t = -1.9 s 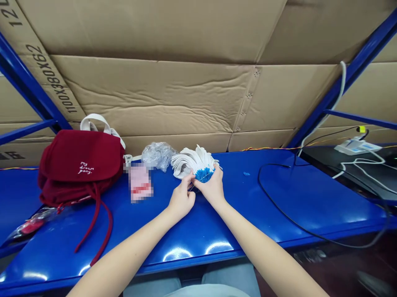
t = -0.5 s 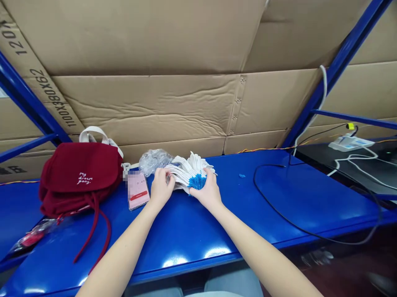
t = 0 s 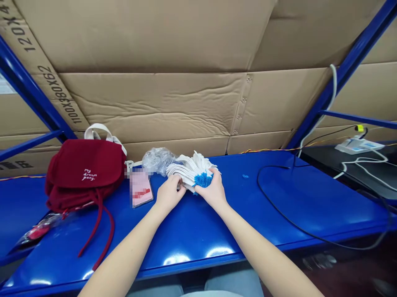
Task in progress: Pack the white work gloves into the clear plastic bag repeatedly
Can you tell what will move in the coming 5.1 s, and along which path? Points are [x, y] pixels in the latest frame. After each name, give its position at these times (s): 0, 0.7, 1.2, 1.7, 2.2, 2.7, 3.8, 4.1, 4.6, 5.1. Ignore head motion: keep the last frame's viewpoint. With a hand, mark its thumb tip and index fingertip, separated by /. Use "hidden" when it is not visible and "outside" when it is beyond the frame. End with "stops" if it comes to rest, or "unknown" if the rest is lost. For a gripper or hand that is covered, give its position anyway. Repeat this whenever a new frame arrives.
left hand: [181, 187]/[182, 185] [177, 189]/[181, 187] [177, 183]/[183, 174] [179, 180]/[186, 174] [180, 186]/[180, 185] [180, 181]/[178, 180] [185, 182]/[178, 170] stops
right hand: [196, 185]/[208, 170] [197, 185]/[209, 169] [194, 188]/[206, 171] [192, 189]/[203, 173] [193, 188]/[204, 173] [196, 183]/[206, 174] [191, 188]/[191, 189] [193, 187]/[193, 190] [192, 187]/[193, 189] [200, 182]/[202, 185]

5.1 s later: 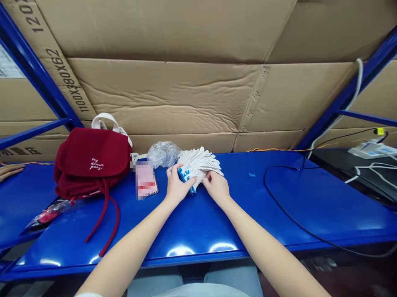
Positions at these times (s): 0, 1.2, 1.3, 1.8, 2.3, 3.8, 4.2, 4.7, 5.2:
bundle of white work gloves with blue cuffs: [198, 166] [204, 175] [204, 175] [211, 186] [232, 183] [221, 188] [231, 181] [231, 181] [203, 191]
clear plastic bag: [163, 154] [163, 154] [163, 154] [170, 153] [185, 162] [173, 163] [179, 165] [178, 159] [173, 158]
left hand: [194, 179]/[184, 167] [194, 180]/[194, 170] [195, 181]/[199, 171] [181, 159]/[181, 161] [177, 163]/[175, 162] [182, 163]/[176, 166] [183, 164]/[181, 163] [183, 165]/[181, 162] [184, 165]/[186, 162]
right hand: [207, 179]/[208, 181] [202, 184]/[208, 164] [199, 183]/[205, 160] [208, 185]/[204, 165] [230, 177]/[226, 162] [219, 187]/[215, 169] [227, 177]/[225, 157] [228, 178]/[226, 157] [200, 191]/[193, 174]

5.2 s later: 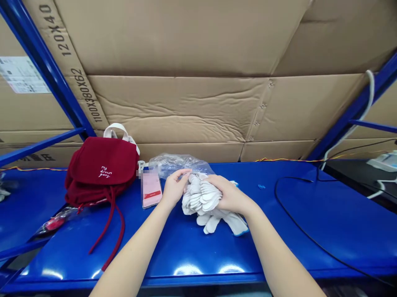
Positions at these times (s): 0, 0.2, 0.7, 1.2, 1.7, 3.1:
bundle of white work gloves with blue cuffs: [210, 203] [210, 199] [216, 192] [217, 185] [213, 189] [215, 182]
clear plastic bag: [180, 167] [180, 167] [183, 168] [189, 167] [184, 171] [191, 167]
left hand: [191, 174]/[192, 171] [193, 176]/[195, 174] [187, 182]/[187, 176] [200, 183]/[200, 182] [195, 175]/[186, 163] [200, 183]/[204, 183]
right hand: [207, 203]/[200, 184] [208, 201]/[204, 180] [218, 190]/[216, 176] [217, 184]/[222, 168] [210, 193]/[210, 164] [219, 182]/[224, 169]

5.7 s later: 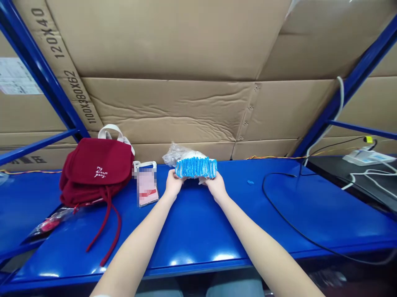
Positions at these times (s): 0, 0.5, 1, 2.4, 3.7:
bundle of white work gloves with blue cuffs: [195, 165] [198, 158] [191, 160] [210, 165] [206, 172]
clear plastic bag: [186, 160] [189, 160] [187, 161] [201, 156] [200, 164]
left hand: [186, 175]/[183, 171] [185, 175]/[183, 174] [187, 172]/[184, 174] [199, 167]/[197, 168] [205, 176]/[209, 171]
right hand: [201, 176]/[203, 173] [203, 167]/[211, 164] [201, 166]/[198, 153] unknown

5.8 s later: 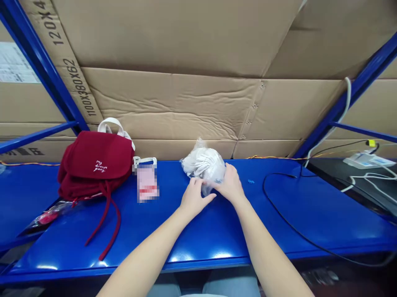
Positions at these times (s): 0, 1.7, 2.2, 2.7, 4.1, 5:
clear plastic bag: [203, 166] [207, 164] [207, 167] [201, 169] [210, 183] [205, 174]
left hand: [213, 194]/[208, 186] [205, 188]/[208, 192] [212, 197]/[215, 201] [204, 188]/[201, 191] [193, 177]/[191, 171] unknown

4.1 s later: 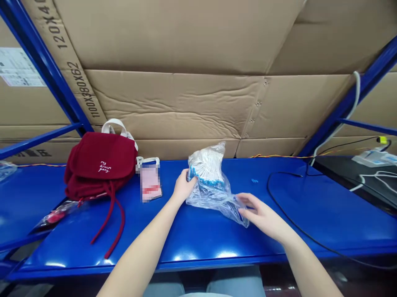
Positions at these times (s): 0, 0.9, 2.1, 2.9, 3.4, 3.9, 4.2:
clear plastic bag: [212, 183] [207, 174] [208, 190] [209, 193] [210, 189] [207, 176] [207, 175]
right hand: [242, 204]/[241, 197] [208, 189]/[205, 189] [210, 146]/[203, 147] [207, 148]/[204, 146] [222, 185]/[225, 192] [211, 193]/[205, 191] [205, 198]/[201, 198]

